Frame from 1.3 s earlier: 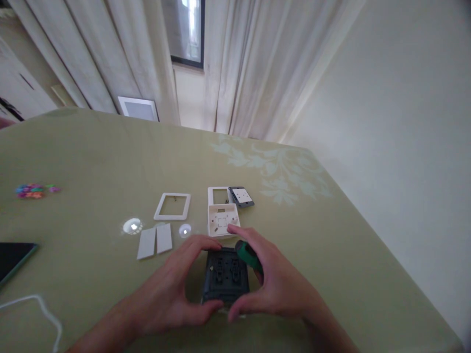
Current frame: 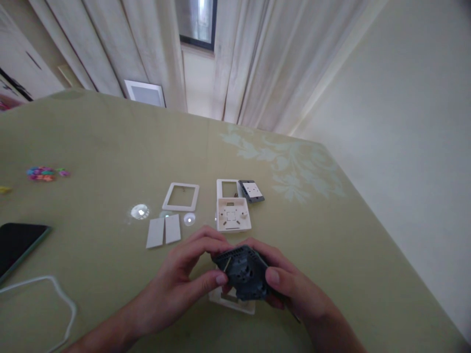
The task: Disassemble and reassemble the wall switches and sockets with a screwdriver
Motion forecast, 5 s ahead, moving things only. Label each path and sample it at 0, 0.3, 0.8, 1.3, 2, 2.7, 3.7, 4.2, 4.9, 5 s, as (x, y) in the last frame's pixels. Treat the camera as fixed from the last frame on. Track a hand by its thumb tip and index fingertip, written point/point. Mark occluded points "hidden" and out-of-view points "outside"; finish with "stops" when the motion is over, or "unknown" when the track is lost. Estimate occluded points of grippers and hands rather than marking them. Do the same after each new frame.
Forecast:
green and black screwdriver: (265, 266) (264, 266) (260, 267) (261, 268) (293, 255) (293, 244) (271, 265) stops
dark gray switch module: (244, 273) (245, 277) (242, 278) (243, 281) (268, 252) (276, 239) (248, 272) (240, 273) stops
white switch back box: (233, 293) (233, 293) (233, 293) (233, 293) (233, 273) (222, 299) (219, 284) (217, 278) (218, 274) (218, 274)
left hand: (225, 274)/(234, 254) (228, 281)/(234, 259) (227, 290)/(232, 264) (227, 292)/(233, 264) (220, 300)/(240, 239) outside/(220, 238) (211, 348)/(213, 230) (226, 336)/(220, 229) (229, 327)/(216, 224) (228, 328)/(215, 224)
right hand: (267, 273)/(233, 257) (269, 281)/(233, 254) (268, 293)/(233, 257) (269, 299)/(234, 256) (272, 283)/(261, 229) (288, 256)/(272, 223) (254, 336)/(241, 257) (242, 328)/(233, 260) (246, 320)/(236, 260) (247, 322)/(236, 261)

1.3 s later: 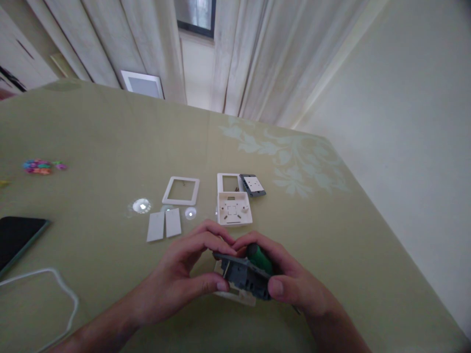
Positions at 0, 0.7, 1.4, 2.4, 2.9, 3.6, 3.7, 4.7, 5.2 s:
green and black screwdriver: (263, 262) (295, 249) (296, 238) (274, 260) (270, 260) (272, 259) (273, 259) (273, 261) (269, 262)
dark gray switch module: (245, 275) (270, 246) (279, 234) (250, 266) (242, 267) (244, 264) (244, 264) (243, 270) (240, 264)
white switch back box: (235, 284) (234, 266) (223, 292) (220, 277) (218, 271) (220, 267) (219, 268) (220, 272) (219, 267)
left hand: (228, 286)/(234, 258) (221, 292)/(242, 233) outside/(222, 232) (213, 339)/(214, 224) (227, 327)/(221, 223) (230, 319)/(217, 218) (229, 320)/(216, 218) (227, 322)/(218, 226) (231, 311)/(221, 225)
right hand: (272, 294)/(236, 250) (274, 277)/(263, 223) (291, 251)/(274, 217) (257, 329)/(243, 251) (244, 321)/(235, 254) (248, 313)/(238, 254) (249, 315)/(238, 255) (244, 316)/(232, 261) (244, 305)/(231, 254)

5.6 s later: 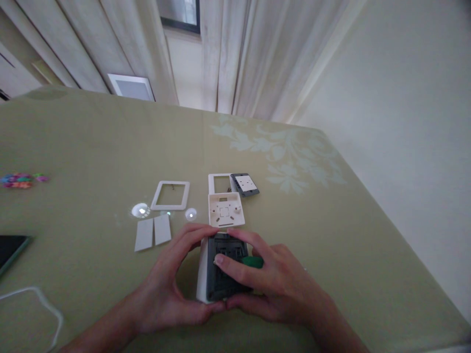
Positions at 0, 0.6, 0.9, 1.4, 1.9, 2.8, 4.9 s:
green and black screwdriver: (256, 262) (246, 257) (285, 267) (295, 271) (260, 237) (246, 239) (230, 282)
white switch back box: (210, 270) (221, 266) (231, 266) (231, 269) (230, 267) (230, 269) (230, 273)
left hand: (220, 301)/(214, 232) (213, 285)/(222, 243) (222, 288)/(225, 247) (219, 258)/(222, 245) (220, 274)/(226, 239) (219, 289)/(231, 237) (223, 290)/(234, 240)
right hand: (230, 304)/(217, 259) (224, 295)/(215, 258) (259, 275)/(249, 240) (317, 266)/(283, 230) (264, 228)/(256, 203) (242, 242)/(238, 225) (235, 297)/(201, 251)

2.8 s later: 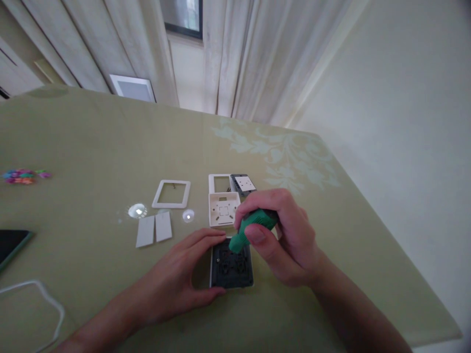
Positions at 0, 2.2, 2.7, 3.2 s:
green and black screwdriver: (247, 230) (233, 267) (235, 256) (235, 272)
left hand: (218, 286)/(230, 235) (222, 286)/(234, 238) (218, 284)/(233, 244) unknown
right hand: (243, 233)/(239, 218) (237, 281)/(208, 239) (245, 273)/(214, 232) (220, 321)/(209, 245)

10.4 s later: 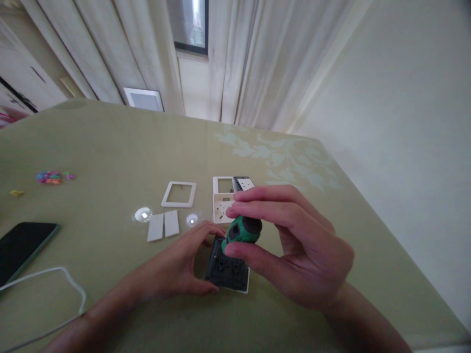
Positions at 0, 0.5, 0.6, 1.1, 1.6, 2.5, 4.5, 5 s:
green and black screwdriver: (238, 233) (239, 232) (239, 233) (239, 234) (238, 231) (237, 231) (215, 241) (216, 248)
right hand: (231, 245)/(236, 211) (231, 247)/(234, 212) (230, 246)/(232, 211) (230, 246)/(233, 212) (229, 243)/(231, 210) (230, 241)/(230, 211) (230, 261)/(211, 224) (228, 256)/(210, 242)

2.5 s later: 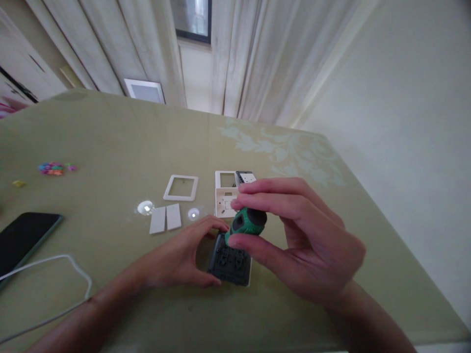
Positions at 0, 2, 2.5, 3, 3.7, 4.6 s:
green and black screwdriver: (243, 225) (220, 235) (221, 242) (227, 250) stops
right hand: (235, 235)/(236, 204) (234, 255)/(216, 217) (233, 250)/(215, 235) (229, 254)/(226, 235) (243, 251)/(217, 229) (242, 247)/(216, 233)

